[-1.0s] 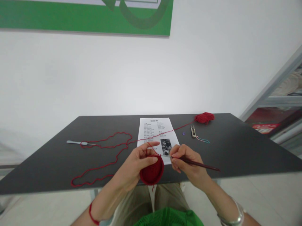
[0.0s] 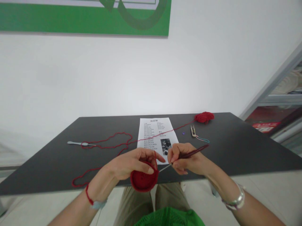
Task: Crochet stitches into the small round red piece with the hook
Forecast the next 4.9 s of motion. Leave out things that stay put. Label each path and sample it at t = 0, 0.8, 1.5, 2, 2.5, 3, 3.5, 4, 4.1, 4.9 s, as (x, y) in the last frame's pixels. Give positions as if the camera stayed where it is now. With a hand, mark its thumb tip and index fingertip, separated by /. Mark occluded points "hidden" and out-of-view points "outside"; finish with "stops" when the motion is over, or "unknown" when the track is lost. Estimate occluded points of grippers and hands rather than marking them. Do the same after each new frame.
small round red crochet piece: (144, 178) (159, 171) (158, 165) (157, 164) (154, 163) (155, 163) (156, 165) (156, 167) stops
crochet hook with dark red handle: (186, 156) (177, 154) (171, 145) (175, 145) (171, 143) (170, 142) (175, 147) (176, 149) stops
left hand: (155, 174)/(165, 163) (164, 156)/(162, 157) (161, 149)/(157, 153) (159, 148)/(155, 151) (156, 147)/(152, 150) (155, 147)/(151, 150) (158, 149)/(154, 152) (157, 150)/(153, 152) (157, 150)/(153, 152) (156, 150)/(152, 155)
right hand: (173, 167)/(177, 163) (167, 152)/(170, 155) (161, 155)/(163, 155) (164, 152)/(164, 152) (160, 162)/(161, 158) (164, 158)/(163, 158) (160, 156)/(159, 151) (161, 154)/(158, 149) (161, 154)/(159, 149) (161, 156)/(159, 152)

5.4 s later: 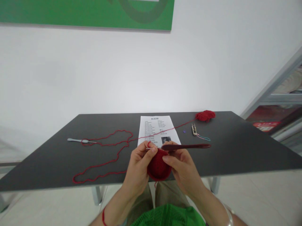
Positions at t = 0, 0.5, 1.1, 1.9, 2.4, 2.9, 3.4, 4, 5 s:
small round red crochet piece: (159, 166) (159, 165) (159, 166) (159, 165) (158, 166) (153, 158) (153, 157) (153, 157) (155, 163)
crochet hook with dark red handle: (181, 147) (181, 146) (180, 147) (180, 147) (179, 145) (167, 136) (165, 135) (165, 135) (172, 146)
left hand: (159, 148)/(155, 152) (160, 148)/(155, 151) (159, 147)/(155, 151) (158, 148)/(154, 151) (158, 147)/(154, 151) (151, 141)/(148, 147) (151, 140)/(147, 145) (151, 140)/(147, 146) (157, 145)/(154, 147)
right hand: (161, 159)/(164, 154) (161, 156)/(164, 154) (160, 159)/(163, 154) (160, 157)/(162, 152) (161, 154)/(161, 150) (158, 161)/(161, 161) (161, 160)/(162, 161) (163, 156)/(161, 158) (162, 146)/(162, 144)

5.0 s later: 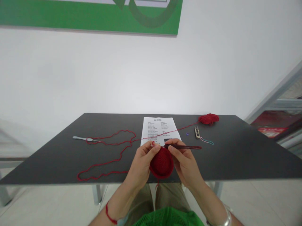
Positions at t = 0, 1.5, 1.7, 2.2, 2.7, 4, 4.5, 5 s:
small round red crochet piece: (162, 163) (168, 158) (167, 158) (168, 160) (166, 161) (164, 166) stops
crochet hook with dark red handle: (178, 147) (189, 151) (188, 150) (187, 150) (186, 153) (185, 154) (187, 152) (192, 151)
left hand: (163, 146)/(160, 147) (163, 157)/(163, 144) (162, 155)/(163, 143) (162, 157)/(162, 139) (164, 150)/(163, 139) (167, 153)/(164, 138) (166, 155)/(162, 138) (165, 156)/(161, 137)
right hand: (169, 147)/(168, 145) (174, 146)/(175, 145) (174, 146)/(175, 145) (174, 148)/(175, 146) (172, 152)/(174, 149) (170, 153)/(172, 150) (173, 152)/(173, 151) (176, 152)/(177, 154)

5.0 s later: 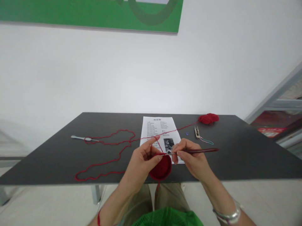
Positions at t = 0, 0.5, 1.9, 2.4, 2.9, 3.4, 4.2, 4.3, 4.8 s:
small round red crochet piece: (161, 167) (161, 166) (157, 157) (161, 160) (159, 164) (155, 164) (150, 174) (151, 170) (161, 162)
crochet hook with dark red handle: (193, 151) (197, 168) (192, 171) (194, 157) (176, 184) (196, 163) (201, 158) (198, 154) (190, 153)
left hand: (164, 156)/(160, 137) (163, 155)/(159, 136) (157, 152)/(161, 138) (160, 153)/(163, 137) (167, 153)/(159, 136) (164, 153)/(161, 137) (162, 167)/(169, 153) (163, 165)/(170, 150) (168, 156)/(165, 141)
right hand: (176, 152)/(177, 154) (175, 159)/(176, 163) (173, 160)/(172, 165) (177, 155)/(179, 159) (167, 161)/(161, 162) (175, 158)/(176, 159) (181, 167)/(183, 164) (182, 162)/(183, 160) (177, 150)/(178, 152)

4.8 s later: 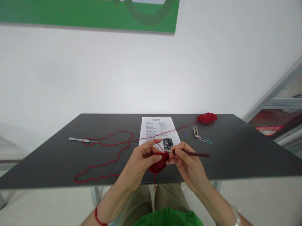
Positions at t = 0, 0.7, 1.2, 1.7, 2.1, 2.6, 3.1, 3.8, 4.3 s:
small round red crochet piece: (159, 163) (159, 161) (159, 159) (159, 163) (158, 158) (158, 158) (160, 167) (155, 172) (150, 179)
crochet hook with dark red handle: (188, 153) (199, 160) (194, 174) (178, 184) (191, 169) (196, 159) (178, 181) (201, 159) (202, 159)
left hand: (165, 157)/(163, 141) (163, 151)/(159, 134) (162, 151)/(158, 135) (165, 152)/(161, 135) (157, 150)/(159, 133) (156, 152)/(162, 135) (168, 155)/(164, 138) (165, 160)/(165, 143) (162, 170)/(169, 154)
right hand: (175, 150)/(176, 152) (178, 153)/(180, 157) (172, 159)/(170, 164) (166, 163)/(160, 163) (172, 157)/(172, 161) (175, 157)/(178, 160) (166, 161)/(162, 162) (180, 161)/(181, 161) (181, 168)/(183, 167)

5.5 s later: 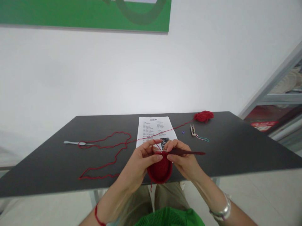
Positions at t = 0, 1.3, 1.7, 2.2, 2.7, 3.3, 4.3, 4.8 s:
small round red crochet piece: (159, 169) (157, 170) (158, 168) (158, 174) (158, 162) (155, 158) (151, 169) (146, 178)
crochet hook with dark red handle: (181, 152) (190, 146) (192, 167) (184, 181) (187, 165) (191, 156) (195, 171) (197, 162)
left hand: (165, 157)/(162, 142) (162, 156)/(158, 141) (161, 154)/(157, 142) (165, 162)/(163, 146) (158, 152)/(154, 135) (156, 154)/(161, 140) (160, 158)/(160, 144) (158, 170)/(164, 154)
right hand: (167, 158)/(169, 153) (169, 151)/(175, 153) (170, 157)/(173, 165) (166, 167)/(162, 174) (168, 156)/(170, 160) (171, 156)/(176, 158) (172, 162)/(175, 167) (174, 168)/(181, 169)

